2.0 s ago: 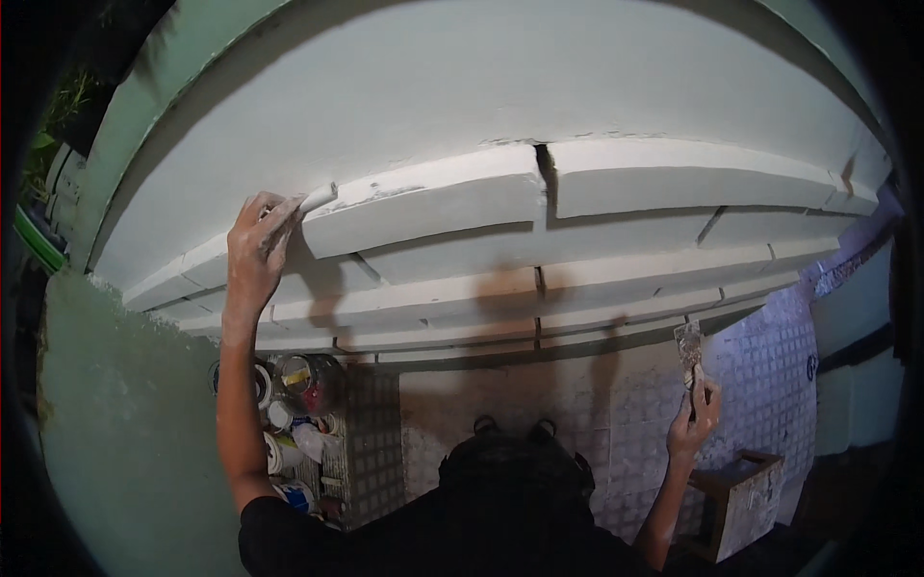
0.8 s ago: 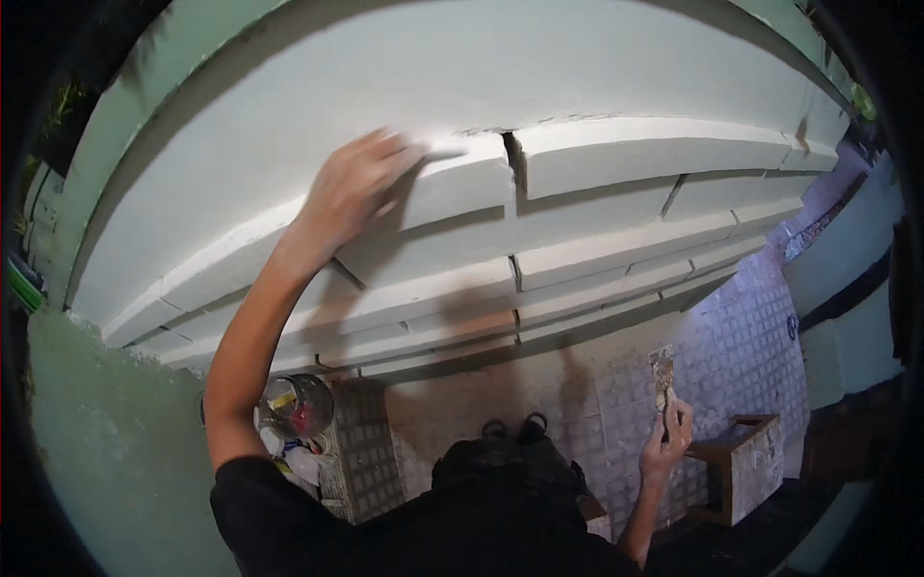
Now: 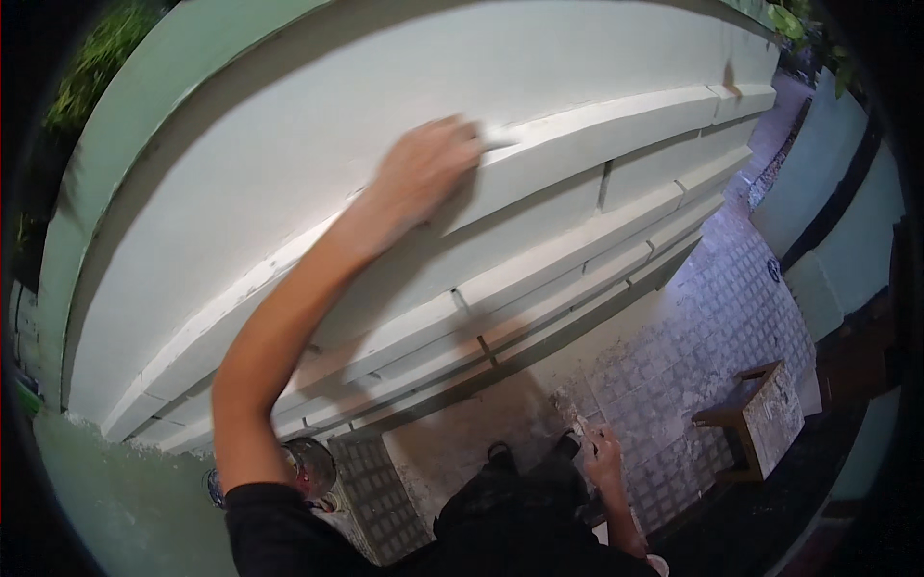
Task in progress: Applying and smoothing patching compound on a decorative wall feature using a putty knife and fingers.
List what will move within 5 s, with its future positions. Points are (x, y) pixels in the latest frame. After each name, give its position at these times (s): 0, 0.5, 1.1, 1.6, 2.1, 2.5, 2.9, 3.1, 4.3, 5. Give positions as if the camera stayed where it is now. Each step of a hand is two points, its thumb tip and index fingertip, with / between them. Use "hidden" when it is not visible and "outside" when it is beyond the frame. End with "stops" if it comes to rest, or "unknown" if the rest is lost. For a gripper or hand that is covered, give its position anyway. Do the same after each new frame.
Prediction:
rolled white sandpaper: (488, 141) (601, 102) (498, 62) (486, 37) (533, 105) (564, 82) (534, 98) (521, 120) (506, 132) (679, 94)
metal putty knife: (577, 423) (626, 398) (634, 374) (634, 380) (645, 373) (647, 376) (654, 379) (655, 374) (662, 377) (662, 380)
left hand: (461, 160)/(472, 150) (577, 112)/(579, 110) (465, 93)/(485, 68) (442, 66)/(464, 44) (501, 119)/(519, 104) (528, 78)/(549, 66) (512, 100)/(521, 89) (496, 134)/(510, 122) (489, 163)/(485, 148) (657, 101)/(657, 98)
right hand: (586, 438)/(583, 426) (633, 412)/(629, 396) (642, 389)/(638, 369) (641, 396)/(639, 379) (650, 393)/(648, 375) (654, 394)/(652, 376) (659, 396)/(658, 376) (660, 391)/(658, 371) (664, 396)/(663, 378) (666, 400)/(665, 382)

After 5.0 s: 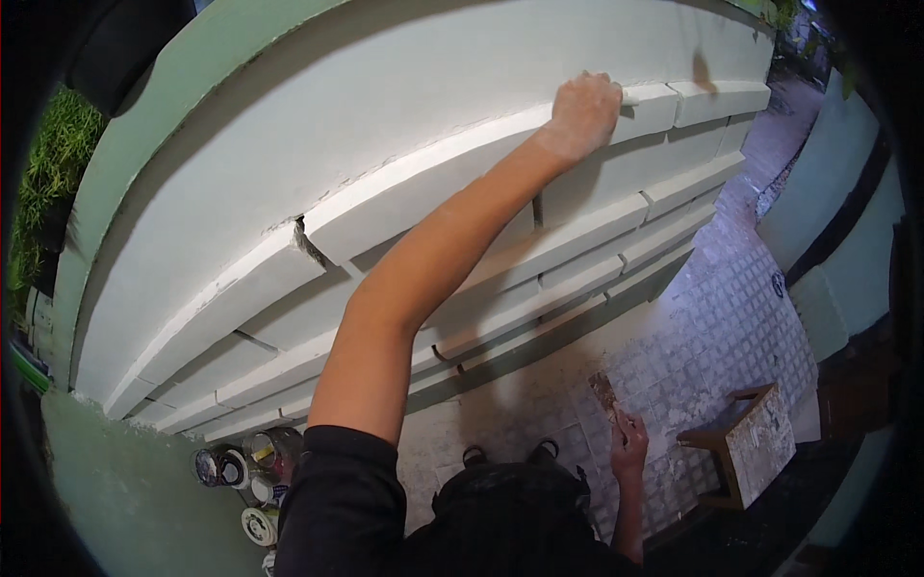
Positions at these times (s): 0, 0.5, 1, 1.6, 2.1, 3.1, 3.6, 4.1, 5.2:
rolled white sandpaper: (624, 98) (472, 161) (657, 97) (655, 99) (587, 116) (617, 110) (651, 122) (569, 84) (590, 60)
metal putty knife: (611, 407) (628, 419) (637, 424) (635, 422) (628, 423) (653, 407) (744, 177) (611, 80) (607, 49)
left hand: (596, 108)/(597, 105) (434, 183)/(458, 164) (631, 103)/(641, 95) (628, 108)/(646, 97) (556, 125)/(580, 113) (598, 120)/(615, 112) (638, 118)/(634, 116) (568, 101)/(558, 73) (581, 74)/(597, 22)
right hand: (614, 428)/(615, 409) (630, 438)/(631, 419) (638, 441)/(640, 426) (635, 440)/(638, 422) (630, 439)/(633, 424) (654, 425)/(656, 410) (738, 191)/(746, 165) (619, 109)/(616, 75) (609, 85)/(604, 52)

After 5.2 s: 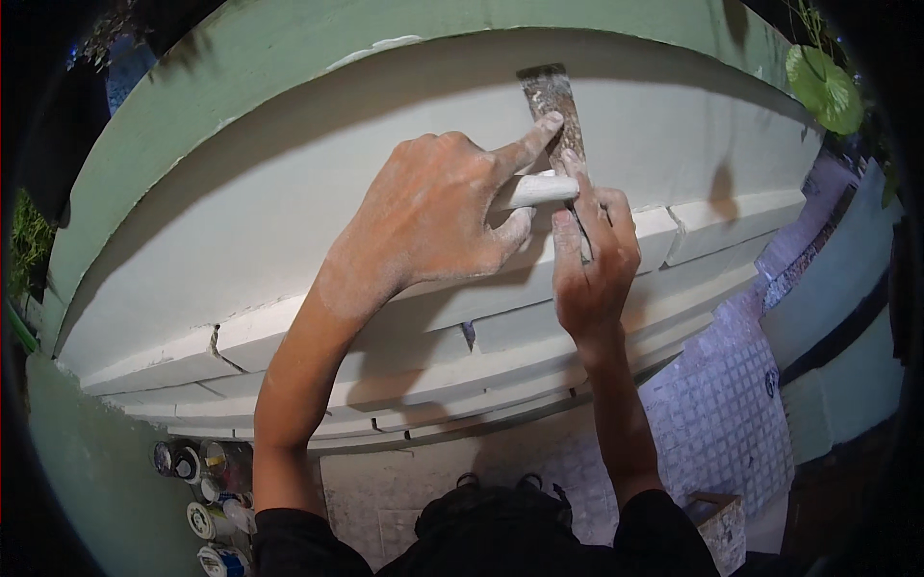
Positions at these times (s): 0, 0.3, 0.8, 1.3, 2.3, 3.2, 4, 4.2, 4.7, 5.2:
rolled white sandpaper: (525, 192) (531, 243) (556, 244) (591, 245) (489, 342) (672, 208) (514, 394) (490, 416) (456, 445) (541, 436)
metal putty knife: (570, 162) (566, 211) (590, 211) (621, 210) (670, 213) (676, 403) (611, 475) (576, 554) (620, 543) (652, 532)
left hand: (507, 214)/(551, 125) (503, 266)/(539, 185) (526, 269)/(565, 190) (565, 263)/(595, 186) (507, 354)/(504, 318) (644, 250)/(660, 223) (652, 362)/(663, 341) (527, 440)/(529, 432) (454, 456)/(451, 444) (544, 446)/(534, 437)
right hand: (560, 218)/(564, 167) (563, 263)/(569, 218) (588, 263)/(592, 218) (613, 262)/(620, 220) (696, 258)/(677, 217) (670, 426)/(678, 408) (604, 494)/(612, 475) (570, 555)/(577, 549) outside (648, 527)/(650, 527)

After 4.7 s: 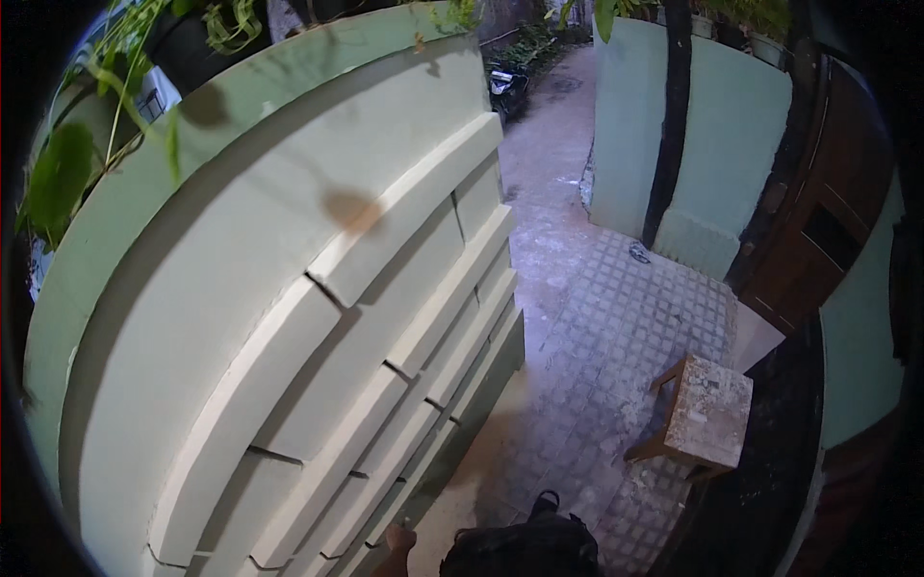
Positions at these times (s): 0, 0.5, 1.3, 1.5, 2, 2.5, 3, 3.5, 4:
rolled white sandpaper: (406, 524) (458, 468) (517, 319) (507, 285) (515, 137) (500, 126) (477, 142) (429, 181) (475, 147)
metal putty knife: (613, 483) (638, 449) (570, 249) (549, 172) (488, 101) (472, 95) (446, 111) (397, 143) (445, 113)
left hand: (411, 533)/(402, 525) (467, 474)/(454, 473) (522, 323)/(518, 321) (518, 280)/(506, 283) (505, 147)/(482, 109) (488, 135)/(464, 100) (464, 156)/(436, 119) (419, 204)/(383, 153) (463, 164)/(433, 114)
right hand: (612, 543)/(613, 541) (630, 448)/(632, 447) (579, 257)/(572, 253) (557, 181)/(549, 167) (506, 105)/(494, 97) (491, 91)/(477, 86) (465, 106)/(448, 100) (422, 140)/(400, 133) (462, 113)/(446, 102)

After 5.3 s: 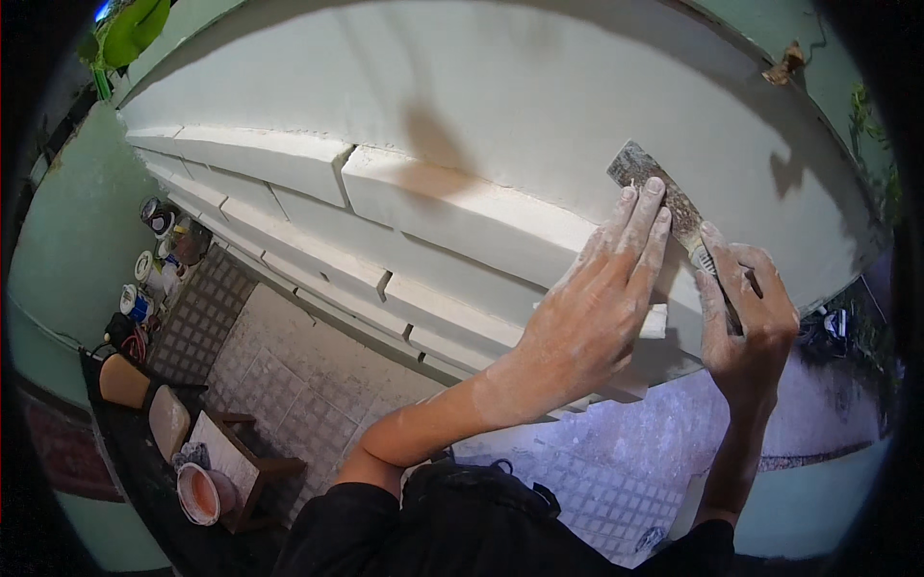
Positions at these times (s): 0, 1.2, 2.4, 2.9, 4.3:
rolled white sandpaper: (651, 320) (636, 305) (626, 325) (604, 298) (476, 212)
metal putty knife: (690, 235) (680, 236) (671, 253) (636, 232) (481, 149)
left hand: (623, 311)/(661, 215) (604, 294)/(647, 200) (593, 314)/(632, 219) (567, 297)/(596, 200) (449, 216)/(447, 134)
right hand: (714, 283)/(711, 243) (698, 278)/(700, 236) (692, 291)/(690, 256) (661, 272)/(649, 225) (509, 189)/(489, 145)

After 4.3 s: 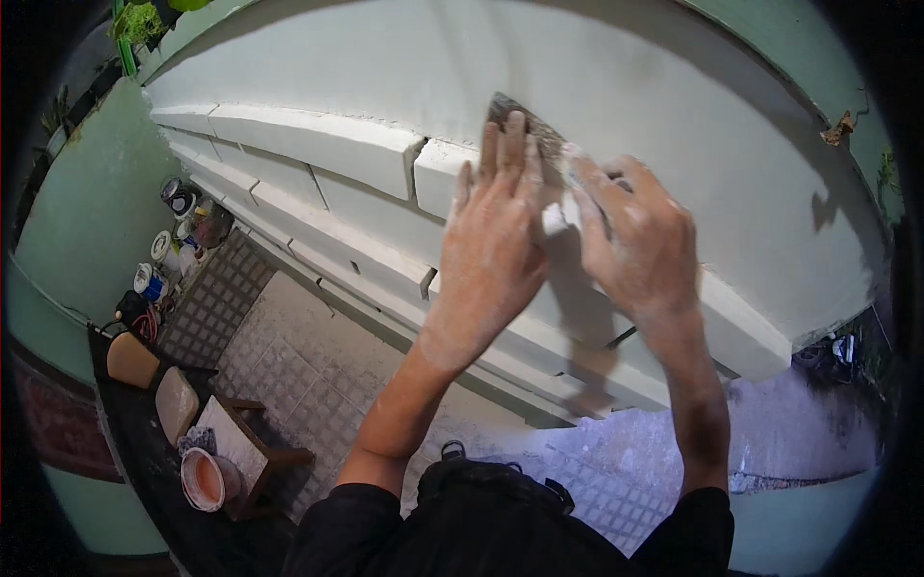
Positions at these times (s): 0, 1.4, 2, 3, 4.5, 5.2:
rolled white sandpaper: (552, 219) (481, 147) (660, 244) (556, 345) (707, 335) (582, 419)
metal putty knife: (566, 160) (495, 86) (709, 165) (674, 284) (743, 228) (604, 366)
left hand: (523, 219)/(531, 141) (471, 161)/(467, 74) (620, 244)/(672, 142) (559, 307)/(605, 273) (696, 314)/(732, 253) (616, 412)/(635, 385)
right hand: (588, 201)/(574, 157) (535, 111)/(510, 81) (731, 201)/(728, 154) (680, 325)/(697, 282) (760, 268)/(768, 231) (586, 448)/(622, 405)

